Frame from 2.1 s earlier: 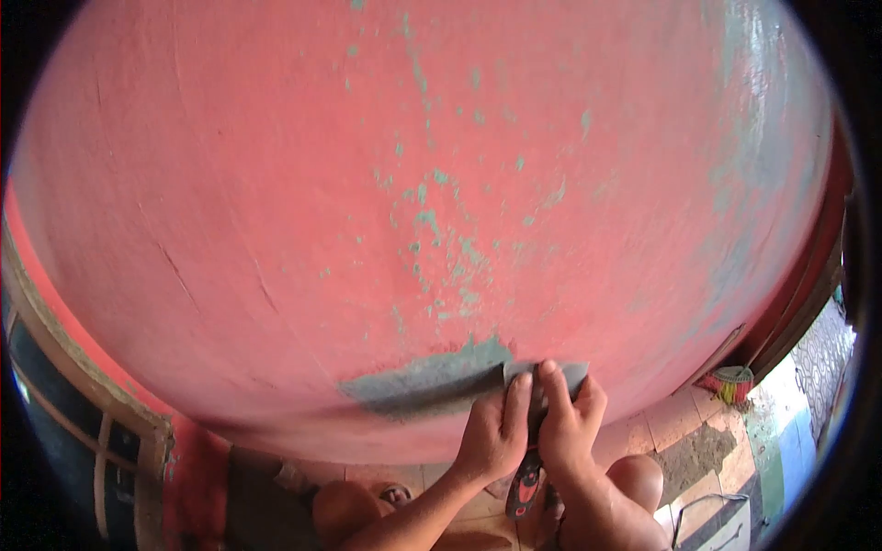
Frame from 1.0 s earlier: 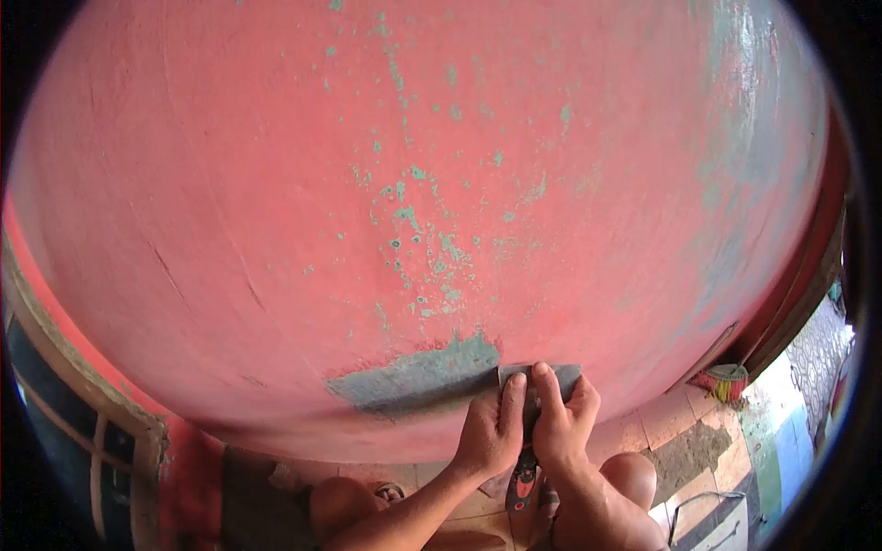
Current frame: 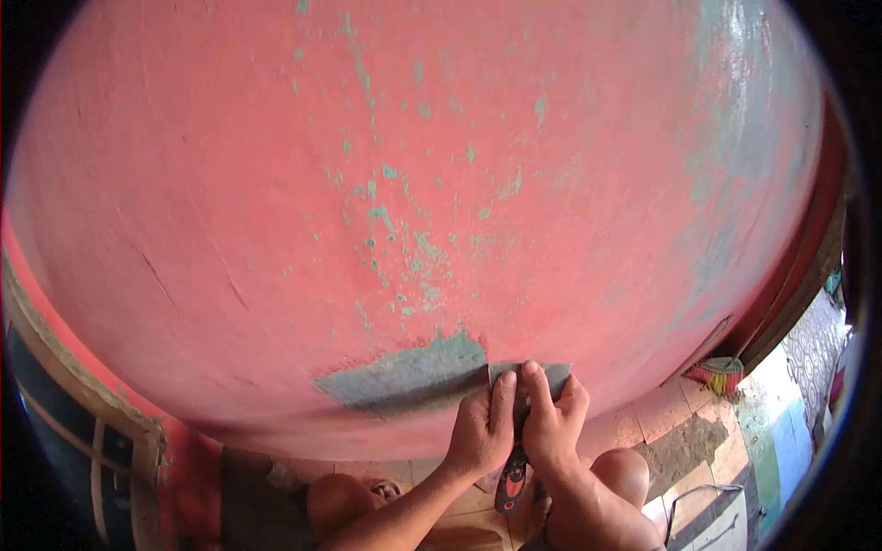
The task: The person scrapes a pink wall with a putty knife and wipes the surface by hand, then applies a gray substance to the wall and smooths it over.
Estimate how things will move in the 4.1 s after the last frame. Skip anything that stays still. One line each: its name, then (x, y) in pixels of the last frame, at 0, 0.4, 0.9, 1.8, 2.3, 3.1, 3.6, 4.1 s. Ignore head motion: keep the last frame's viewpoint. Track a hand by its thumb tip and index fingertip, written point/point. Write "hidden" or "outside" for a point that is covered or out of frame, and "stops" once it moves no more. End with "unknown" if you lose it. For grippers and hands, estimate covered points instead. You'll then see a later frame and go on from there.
putty knife with red and black handle: (521, 430) (522, 425) (519, 428) (532, 425) (599, 419) (652, 419) (627, 422) (512, 445)
left hand: (510, 379)/(517, 397) (509, 371)/(520, 386) (507, 373)/(519, 387) (519, 406)/(525, 401) (457, 412)/(424, 392) (470, 382)/(486, 338) (421, 453)/(443, 421) (487, 484)/(489, 442)
right hand: (533, 367)/(528, 383) (536, 355)/(530, 375) (533, 357)/(528, 375) (539, 363)/(533, 377) (638, 343)/(623, 356) (695, 345)/(673, 351) (663, 346)/(644, 354) (522, 367)/(513, 384)

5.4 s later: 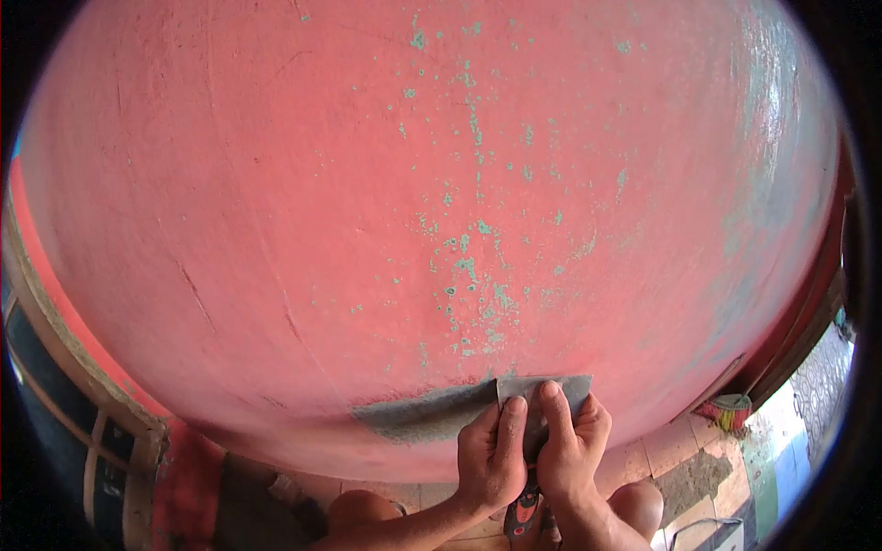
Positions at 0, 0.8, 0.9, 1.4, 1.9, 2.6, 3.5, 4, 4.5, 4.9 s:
putty knife with red and black handle: (533, 450) (535, 449) (532, 452) (533, 457) (537, 446) (540, 454) (536, 442) (508, 458) (508, 456) (523, 451)
left hand: (515, 401)/(535, 406) (515, 393)/(533, 405) (518, 392)/(540, 400) (514, 393)/(535, 411) (519, 378)/(533, 400) (530, 381)/(543, 400) (524, 389)/(537, 422) (490, 414)/(509, 421) (497, 411)/(515, 406) (512, 406)/(529, 404)
right hand: (553, 386)/(539, 398) (551, 383)/(545, 390) (547, 386)/(540, 391) (548, 391)/(544, 391) (555, 376)/(551, 378) (563, 383)/(559, 387) (553, 375)/(552, 374) (518, 401)/(517, 402) (527, 394)/(524, 398) (542, 388)/(539, 389)

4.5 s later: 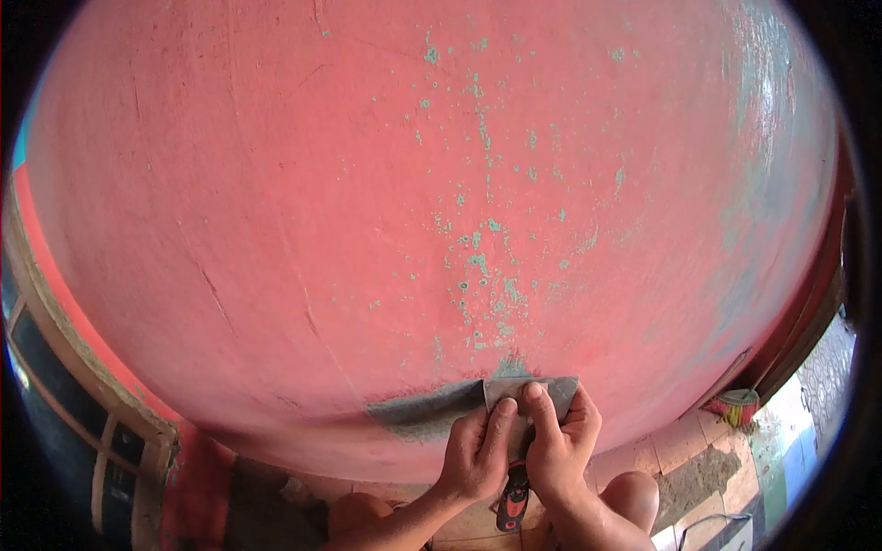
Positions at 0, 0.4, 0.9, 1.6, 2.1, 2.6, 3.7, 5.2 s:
putty knife with red and black handle: (520, 448) (534, 442) (541, 441) (523, 450) (524, 448) (524, 450) (514, 453) (644, 420)
left hand: (508, 404)/(525, 399) (523, 398)/(538, 397) (527, 391)/(547, 394) (507, 398)/(530, 402) (507, 395)/(529, 404) (507, 395)/(528, 408) (496, 397)/(520, 406) (487, 425)/(500, 391)
right hand: (537, 387)/(534, 391) (551, 380)/(548, 382) (558, 375)/(555, 379) (537, 386)/(536, 388) (537, 379)/(536, 382) (538, 382)/(537, 388) (529, 387)/(528, 392) (681, 372)/(672, 378)

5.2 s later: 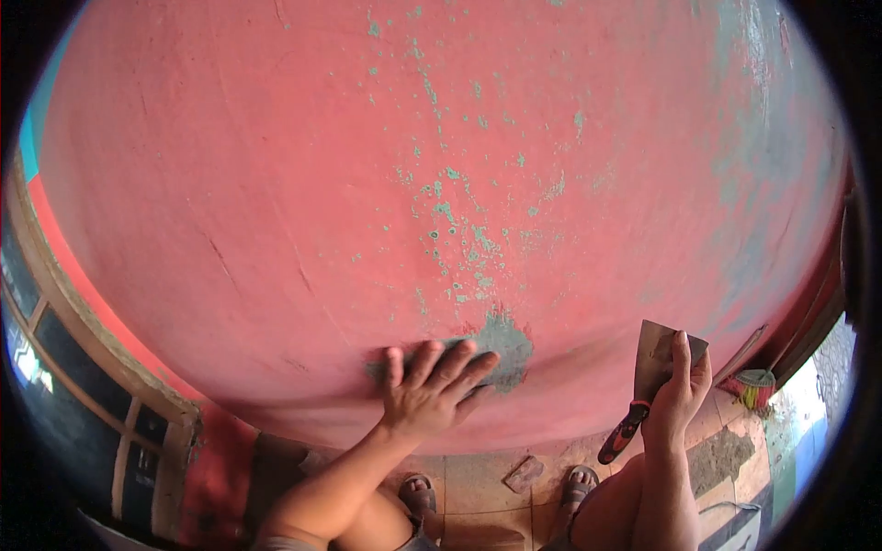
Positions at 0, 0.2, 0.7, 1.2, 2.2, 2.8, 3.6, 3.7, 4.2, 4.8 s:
putty knife with red and black handle: (646, 388) (638, 389) (626, 395) (617, 394) (609, 397) (531, 377) (522, 388) stops
left hand: (488, 387)/(498, 351) (430, 357)/(374, 306) (354, 344)/(284, 313) (409, 366)/(348, 319) (502, 436)/(527, 390) (523, 434)/(535, 395) (493, 422)/(498, 400) (493, 420)/(501, 399) stops
right hand: (685, 338)/(676, 344) (677, 337)/(668, 343) (663, 337)/(656, 343) (654, 336)/(644, 346) (645, 344)/(637, 353) (504, 366)/(533, 370) (503, 369)/(525, 384) stops

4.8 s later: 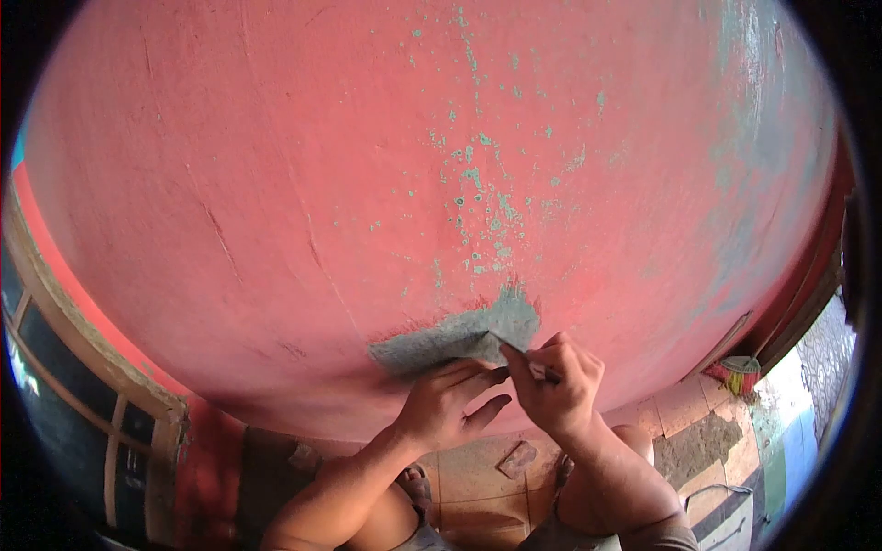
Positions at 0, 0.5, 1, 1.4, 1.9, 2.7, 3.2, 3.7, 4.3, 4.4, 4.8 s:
putty knife with red and black handle: (535, 365) (548, 359) (568, 361) (564, 370) (550, 396) (520, 412) (527, 408) (527, 410) (525, 408) (524, 409) (509, 421)
left hand: (499, 397)/(506, 372) (499, 396)/(509, 372) (471, 349)/(411, 296) (500, 434)/(525, 390) (522, 465)/(538, 412) (502, 379)/(500, 395) (509, 376)/(508, 392) (506, 380)/(506, 394) (507, 375)/(506, 390) (507, 378)/(508, 390) (493, 384)/(506, 377)
right hand: (512, 348)/(538, 360) (517, 345)/(545, 353) (579, 320)/(596, 334) (578, 323)/(592, 338) (540, 345)/(555, 354) (527, 359)/(521, 375) (530, 353)/(525, 370) (528, 353)/(525, 368) (530, 351)/(529, 363) (527, 351)/(525, 367) (509, 368)/(508, 383)

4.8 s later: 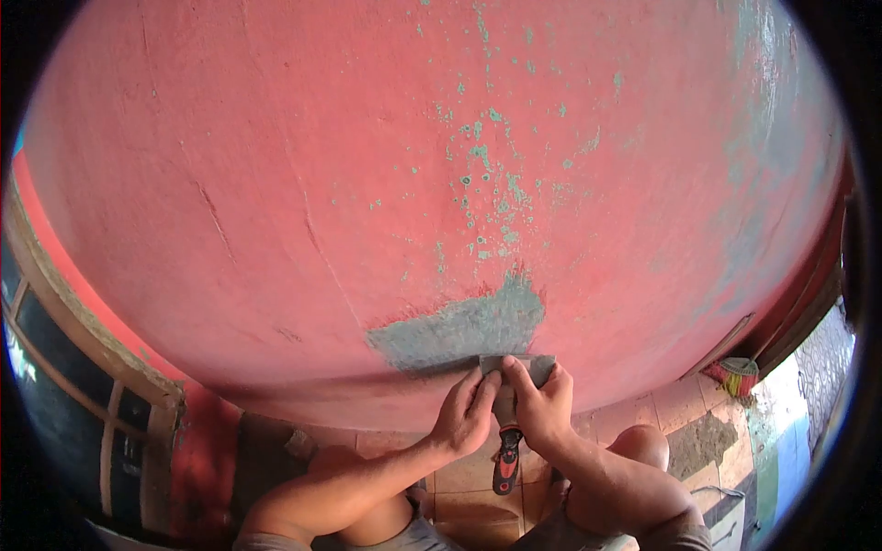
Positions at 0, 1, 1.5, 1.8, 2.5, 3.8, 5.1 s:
left hand: (493, 375)/(506, 369) (480, 367)/(492, 370) (481, 368)/(493, 370) (487, 369)/(499, 372) (493, 366)/(506, 361) (509, 362)/(521, 364) (512, 359)/(527, 363)
right hand: (510, 359)/(509, 375) (499, 353)/(502, 372) (501, 354)/(503, 368) (506, 355)/(507, 370) (511, 353)/(513, 368) (527, 353)/(526, 365) (528, 353)/(528, 367)

